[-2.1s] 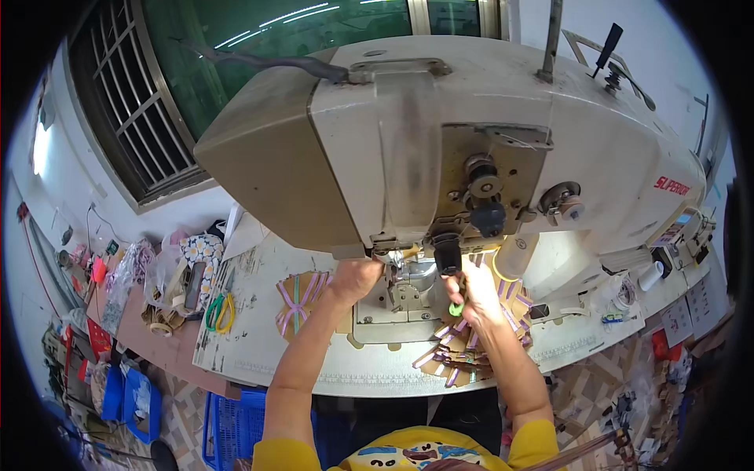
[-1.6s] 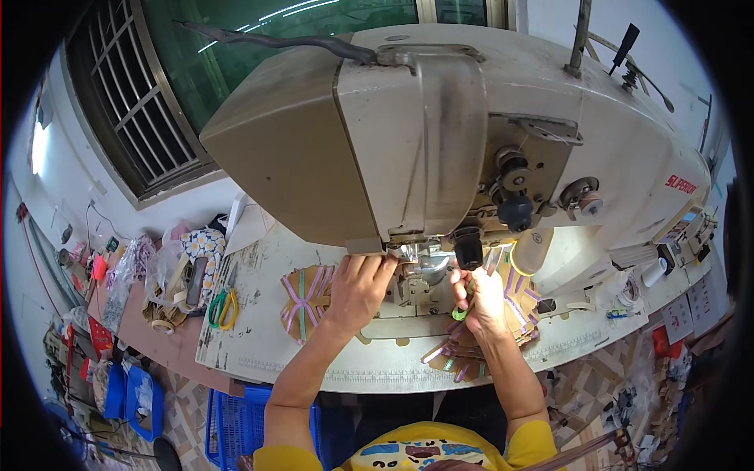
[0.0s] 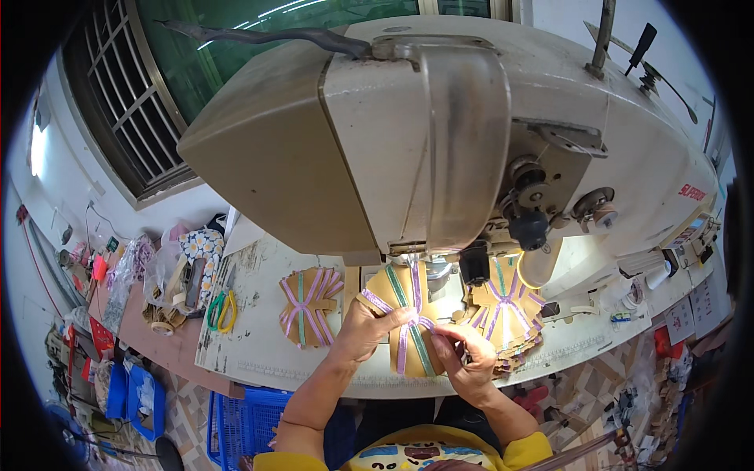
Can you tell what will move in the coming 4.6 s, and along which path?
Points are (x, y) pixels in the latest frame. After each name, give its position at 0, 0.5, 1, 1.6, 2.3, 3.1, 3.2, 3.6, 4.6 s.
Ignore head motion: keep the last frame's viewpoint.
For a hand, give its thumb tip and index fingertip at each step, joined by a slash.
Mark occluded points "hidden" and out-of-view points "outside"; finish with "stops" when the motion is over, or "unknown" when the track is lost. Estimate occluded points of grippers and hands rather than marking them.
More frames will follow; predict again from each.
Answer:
green-handled thread snips: (463, 351) (475, 303) (478, 312) (471, 317) (405, 321) (429, 339) (435, 338) (438, 335) (445, 334)
tan shoe upper with purple and green stripes: (411, 318) (411, 283) (415, 279) (414, 272) (402, 272) (399, 283) (402, 283) (403, 285) hidden
left hand: (411, 312)/(410, 290) (403, 274)/(403, 266) (410, 278)/(411, 287) (402, 273)/(405, 280) (392, 256)/(391, 244) (395, 272)/(396, 267) (397, 275)/(398, 267) (396, 274)/(394, 268) (356, 228)/(358, 225)
right hand: (438, 343)/(439, 330) (445, 298)/(446, 290) (471, 279)/(469, 272) (443, 312)/(446, 307) (382, 314)/(383, 311) (411, 322)/(404, 327) (416, 322)/(410, 328) (418, 321)/(413, 328) (423, 319)/(414, 325)

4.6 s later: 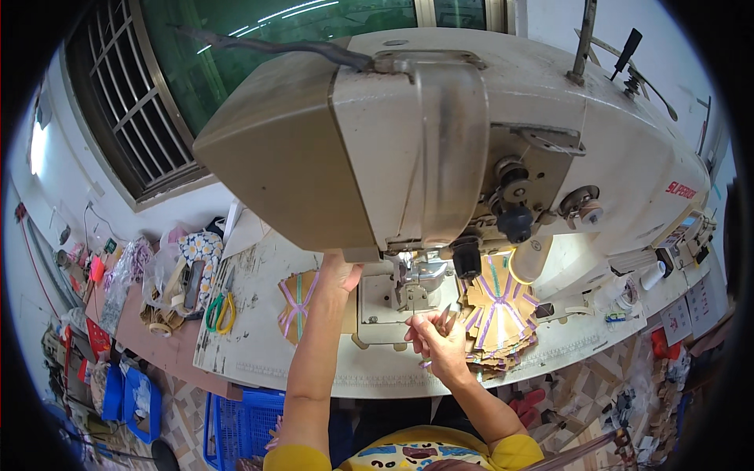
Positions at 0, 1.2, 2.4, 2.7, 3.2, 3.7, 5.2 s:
green-handled thread snips: (439, 332) (497, 354) (475, 339) (463, 335) (463, 316) (467, 316) (456, 321)
tan shoe upper with purple and green stripes: (498, 303) (498, 303) (432, 345) (424, 337) (423, 325) (421, 316) (403, 271)
left hand: (353, 231)/(355, 228) (365, 338)/(361, 329) (419, 307)/(421, 313) (412, 285)/(413, 298) (410, 294)/(411, 302) (414, 318)/(417, 308) (361, 258)/(357, 243)
right hand: (419, 318)/(410, 324) (479, 336)/(474, 336) (451, 343)/(469, 304) (456, 301)/(456, 300) (457, 290)/(456, 293) (465, 280)/(464, 287) (449, 291)/(450, 296)

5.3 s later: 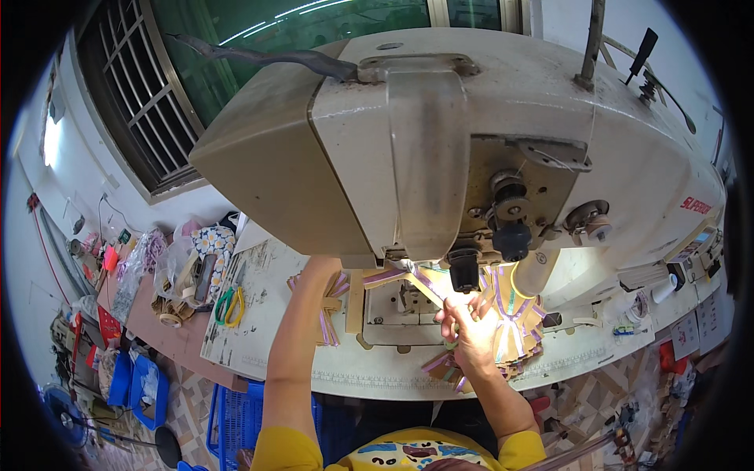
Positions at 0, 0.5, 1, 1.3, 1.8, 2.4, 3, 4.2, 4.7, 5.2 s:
green-handled thread snips: (459, 327) (448, 332) (471, 325) (469, 317) (467, 304) (468, 318) (466, 305) (471, 313) (475, 315) (464, 324)
tan shoe upper with purple and green stripes: (411, 273) (434, 282) (434, 283) (432, 276) (413, 262) (408, 265) (412, 266) (417, 313) (417, 305) (420, 281)
left hand: (364, 255)/(360, 242) (411, 306)/(419, 290) (404, 307)/(411, 302) (404, 292)/(413, 285) (394, 262)/(395, 255) (394, 279)/(396, 271) (397, 287)/(399, 270) (400, 305)/(409, 305) (406, 304)/(410, 303) (406, 281)/(409, 288)
right hand: (452, 300)/(453, 305) (427, 311)/(428, 316) (480, 290)/(478, 298) (482, 277)/(475, 285) (476, 263)/(474, 271) (475, 277)/(469, 278) (470, 266)/(478, 269) (439, 319)/(440, 316) (443, 314)/(446, 317) (451, 288)/(453, 294)

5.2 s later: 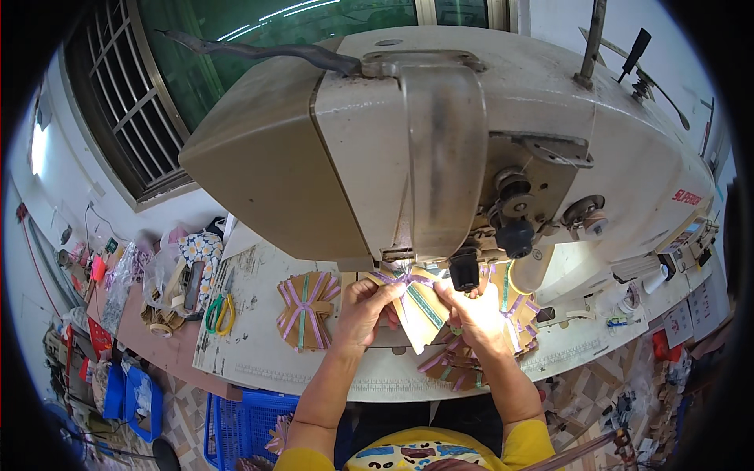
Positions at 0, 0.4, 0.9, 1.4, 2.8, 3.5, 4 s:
green-handled thread snips: (458, 324) (457, 321) (447, 313) (429, 313) (441, 327) (440, 324) (444, 339)
tan shoe upper with purple and green stripes: (411, 283) (408, 279) (399, 282) (390, 283) hidden (366, 285) (394, 315)
left hand: (397, 283)/(400, 290) (401, 284)/(401, 287) (387, 271)/(388, 268) (386, 256)/(385, 249) (365, 231)/(364, 233) (371, 298)/(374, 297) (395, 274)/(396, 287)
right hand: (443, 288)/(445, 293) (444, 284)/(446, 290) (424, 298)/(424, 308) (402, 299)/(396, 310) (419, 310)/(412, 319) (416, 313)/(410, 309) (445, 308)/(436, 312)

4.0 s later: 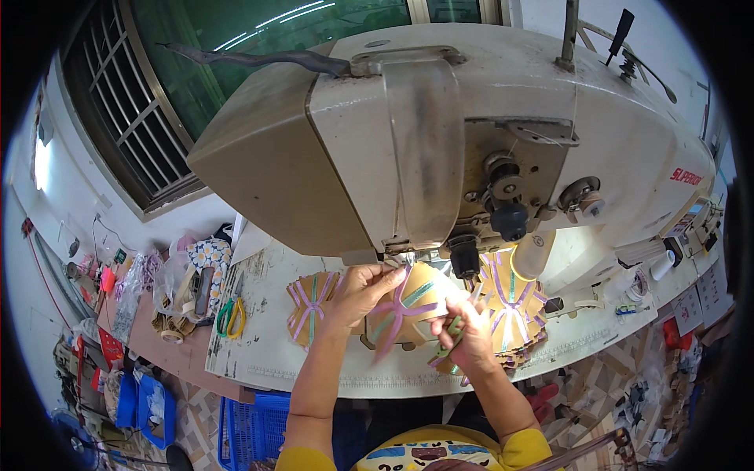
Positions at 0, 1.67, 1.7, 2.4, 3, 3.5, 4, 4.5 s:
green-handled thread snips: (452, 332) (470, 301) (470, 301) (465, 326) (459, 321) (465, 304) (465, 302) (466, 296)
tan shoe upper with purple and green stripes: (402, 310) (415, 278) (415, 277) (409, 270) (426, 276) (428, 281) (428, 277) (424, 275)
left hand: (402, 270)/(403, 282) (407, 277)/(407, 270) (407, 276)/(407, 267) (380, 259)/(375, 245) (387, 279)/(383, 265) (405, 300)/(413, 285) (409, 303)/(414, 295) (406, 296)/(412, 292)
right hand: (452, 301)/(443, 306) (474, 256)/(474, 264) (475, 256)/(475, 266) (462, 292)/(460, 299) (442, 305)/(444, 310) (468, 275)/(463, 283) (469, 260)/(467, 269) (470, 254)/(464, 263)

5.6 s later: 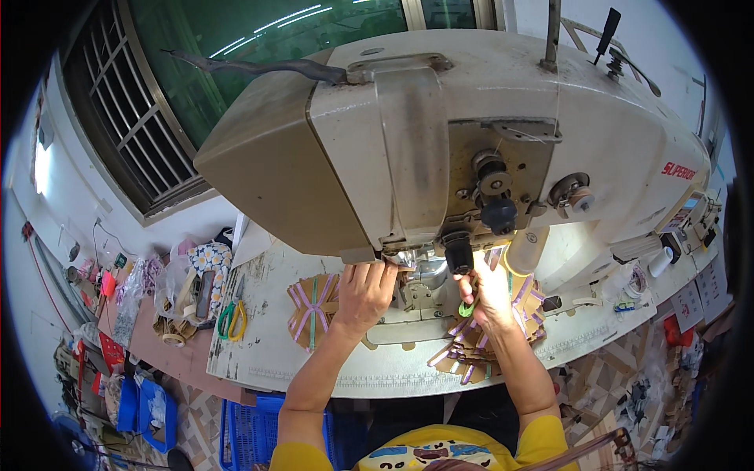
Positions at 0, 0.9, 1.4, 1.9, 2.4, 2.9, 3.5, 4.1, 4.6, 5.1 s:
green-handled thread snips: (470, 301) (466, 294) (463, 323) (468, 344) (469, 308) (482, 300) (476, 308) (424, 326) (412, 326) (439, 318)
tan shoe upper with purple and green stripes: (402, 261) (404, 323) (413, 320) (410, 318) (409, 288) (415, 283) (414, 278) (406, 279) stops
left hand: (389, 269)/(388, 268) (409, 276)/(409, 265) (405, 291)/(404, 279) (409, 317)/(408, 299) (403, 275)/(406, 276) (405, 277)/(409, 290) (403, 273)/(405, 283) (394, 261)/(395, 249) (390, 261)/(389, 250) (390, 260)/(388, 247)
right hand: (470, 254)/(463, 260) (460, 258)/(460, 270) (435, 329)/(449, 290) (444, 342)/(440, 331) (446, 304)/(442, 293) (459, 288)/(456, 280) (455, 294)/(451, 287) (400, 319)/(397, 315) (391, 314)/(389, 313) (417, 315)/(413, 309)

